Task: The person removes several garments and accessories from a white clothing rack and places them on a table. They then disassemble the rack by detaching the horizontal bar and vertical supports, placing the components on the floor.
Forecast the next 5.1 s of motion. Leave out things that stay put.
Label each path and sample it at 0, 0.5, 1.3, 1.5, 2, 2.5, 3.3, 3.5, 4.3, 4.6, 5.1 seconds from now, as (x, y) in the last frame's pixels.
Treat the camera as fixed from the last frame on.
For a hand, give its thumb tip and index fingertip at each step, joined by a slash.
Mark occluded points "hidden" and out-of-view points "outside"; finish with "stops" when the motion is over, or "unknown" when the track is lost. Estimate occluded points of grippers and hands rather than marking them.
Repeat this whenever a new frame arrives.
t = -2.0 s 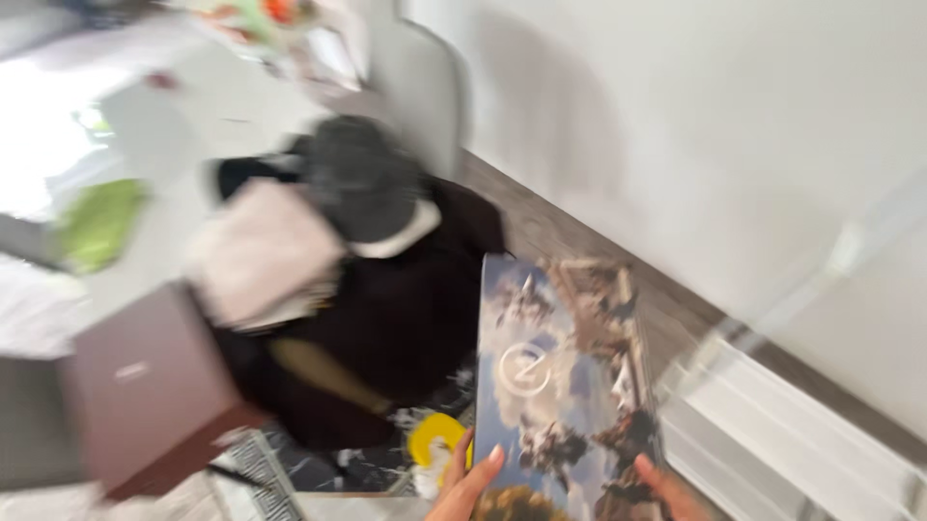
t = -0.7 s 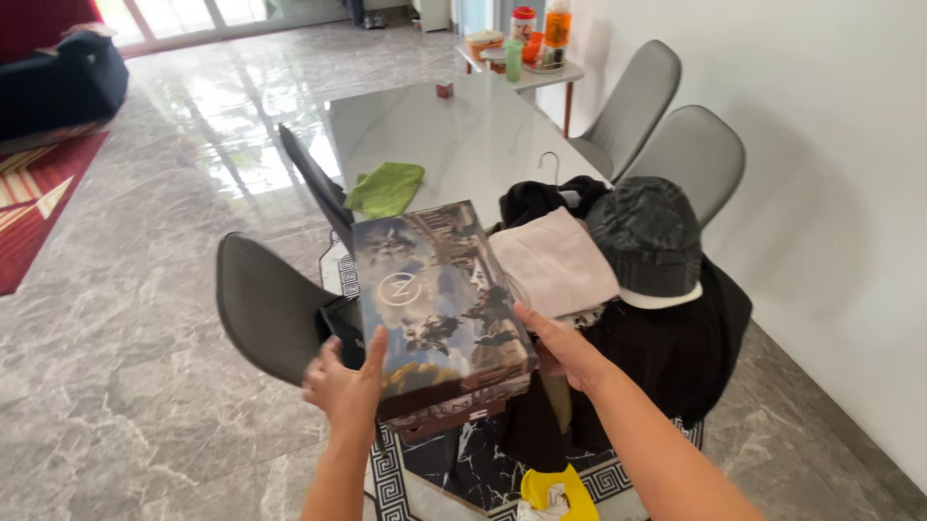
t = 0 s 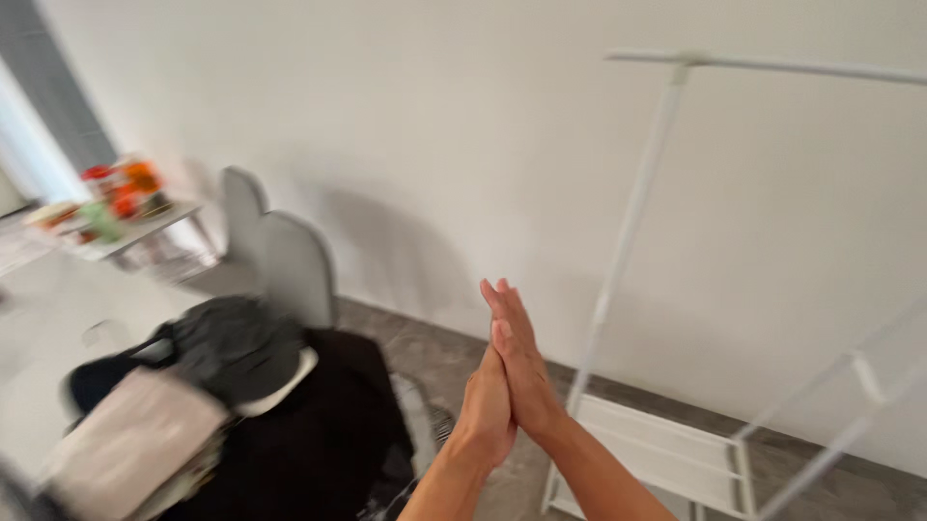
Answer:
left hand: (493, 326)/(511, 317) (713, 249)/(756, 278) outside outside outside outside outside outside outside stops
right hand: (501, 324)/(484, 286) (777, 237)/(745, 242) outside outside outside outside outside outside outside outside outside

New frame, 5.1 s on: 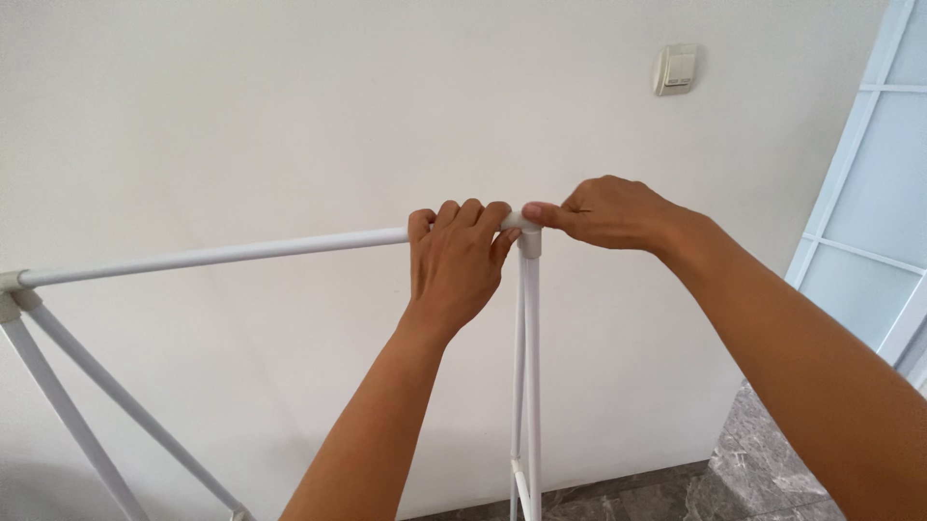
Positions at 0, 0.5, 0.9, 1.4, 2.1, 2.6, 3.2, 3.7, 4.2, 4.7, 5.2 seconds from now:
short white tube: hidden (527, 200) (357, 228) (189, 217) (199, 227) (209, 224) (215, 223) (217, 225) (236, 223) (214, 259) (302, 454)
short white tube: outside outside outside (43, 275) (134, 257) (144, 254) (131, 255) (119, 256) (133, 300) (149, 350) (261, 482)
left hand: (509, 229)/(503, 218) (486, 247)/(482, 187) (277, 273)/(274, 230) (159, 276)/(147, 238) (183, 259)/(150, 260) (175, 262)/(147, 262) (180, 255)/(172, 239) (183, 255)/(165, 243) (164, 268)/(147, 259) (117, 324)/(149, 300) (263, 463)/(294, 438)
right hand: (529, 217)/(594, 244) (527, 216)/(522, 206) (360, 247)/(340, 212) (204, 229)/(238, 237) (216, 238)/(245, 248) (225, 238)/(246, 247) (227, 238)/(252, 247) (226, 238)/(249, 247) (248, 242)/(267, 249) (204, 280)/(218, 262) (298, 487)/(311, 428)

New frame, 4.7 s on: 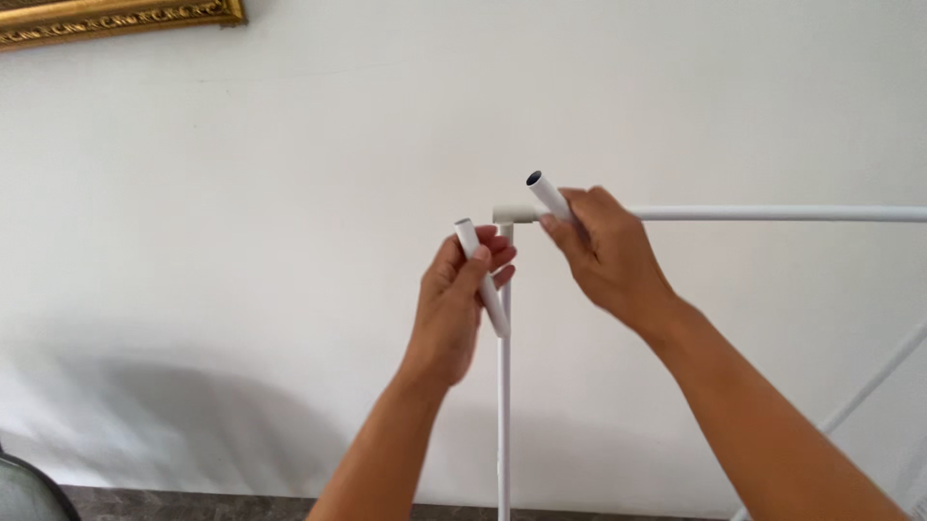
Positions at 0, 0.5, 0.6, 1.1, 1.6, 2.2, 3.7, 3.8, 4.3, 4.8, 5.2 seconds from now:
short white tube: (556, 205) (610, 398) (661, 448) outside hidden outside outside hidden hidden hidden hidden
short white tube: (482, 278) (587, 414) (641, 467) outside outside outside outside hidden hidden hidden hidden
left hand: (480, 250)/(495, 234) (594, 396)/(614, 381) (648, 445)/(670, 431) outside outside outside outside outside outside outside outside
right hand: (550, 222)/(550, 209) (612, 427)/(612, 377) (666, 482)/(671, 429) outside unknown

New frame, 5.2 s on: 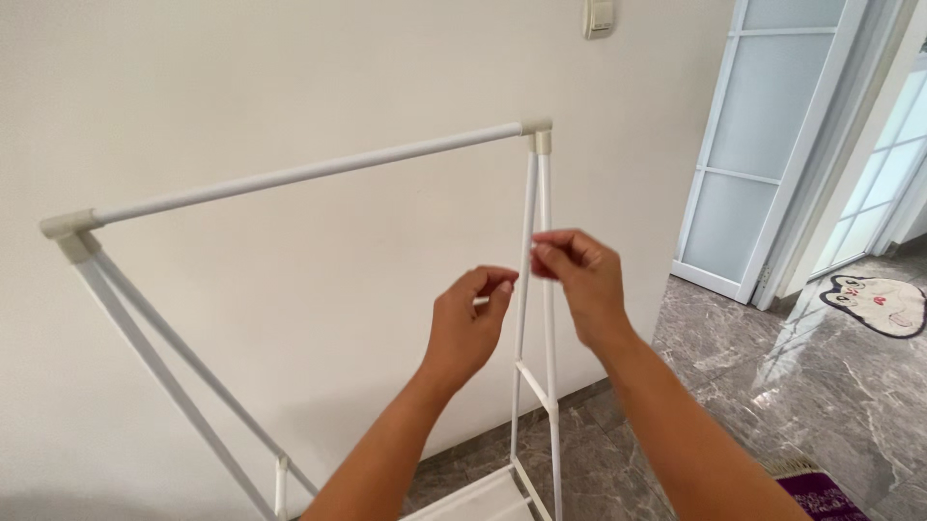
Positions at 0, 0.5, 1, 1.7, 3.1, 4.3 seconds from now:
long white crossbar tube: (326, 168) (326, 168) (342, 172) (333, 179) (455, 140) (490, 235)
left hand: (505, 284)/(515, 276) (503, 159)/(500, 129) (498, 146)/(496, 144) (483, 161)/(476, 159) (249, 194)/(231, 179) (535, 298)/(532, 295)
right hand: (542, 246)/(534, 239) (541, 122)/(537, 113) (539, 113)/(529, 138) (543, 117)/(522, 141) (300, 180)/(321, 172) (449, 199)/(434, 186)

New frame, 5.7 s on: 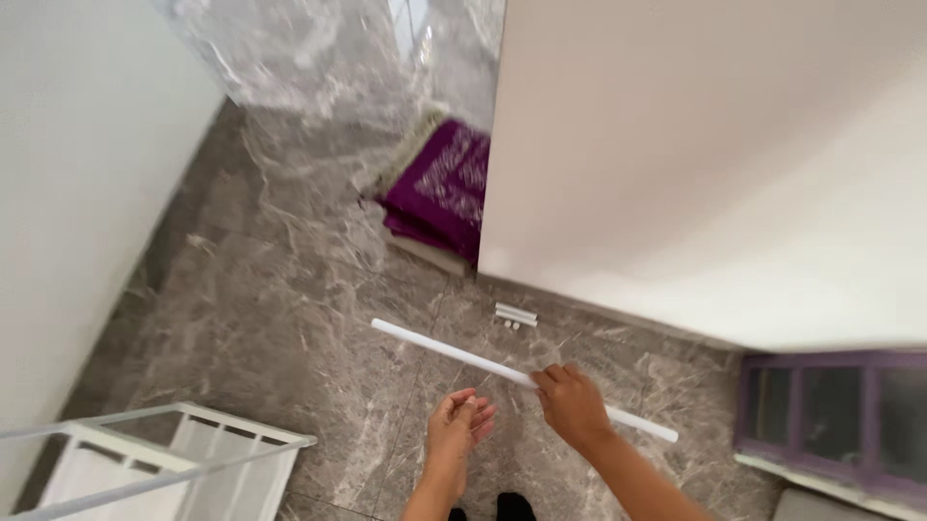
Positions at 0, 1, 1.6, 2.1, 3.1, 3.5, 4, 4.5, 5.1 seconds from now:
long white crossbar tube: (521, 378) (511, 333) (511, 327) (499, 327) hidden hidden hidden hidden hidden
left hand: (469, 401)/(474, 394) (474, 348)/(481, 346) (468, 350)/(476, 347) (424, 329)/(437, 322) unknown
right hand: (541, 390)/(536, 376) (524, 337)/(518, 330) (525, 335)/(522, 324) (438, 341)/(428, 326) unknown

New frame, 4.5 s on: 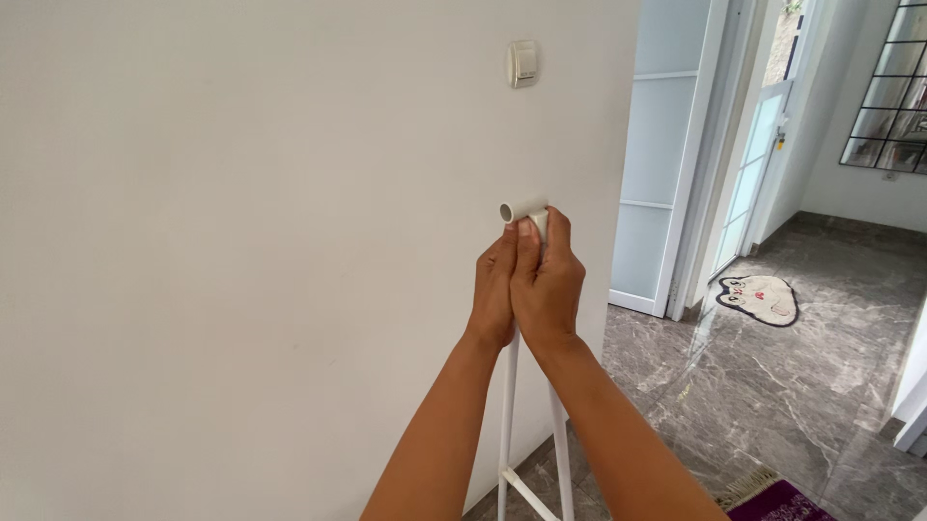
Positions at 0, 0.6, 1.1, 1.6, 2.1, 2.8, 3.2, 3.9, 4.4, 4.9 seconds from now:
white upright support pole: (556, 398) (556, 398) (556, 398) (556, 398) (556, 398) (556, 398) (556, 398) (547, 367) (560, 396) (565, 389)
left hand: (510, 226)/(544, 250) (509, 239)/(544, 255) (503, 252)/(523, 269) (559, 308)/(493, 291) (534, 192)/(514, 190) (533, 195)/(524, 198) (538, 197)/(531, 202) (536, 197)/(532, 209) (545, 204)/(546, 208) (540, 198)/(542, 206)
right hand: (527, 227)/(540, 212) (527, 227)/(532, 218) (549, 205)/(510, 217) (523, 214)/(496, 237) (497, 213)/(476, 241) (506, 208)/(496, 247) (505, 216)/(497, 253) (525, 240)/(532, 240) (531, 235)/(534, 229) (566, 229)/(535, 237)

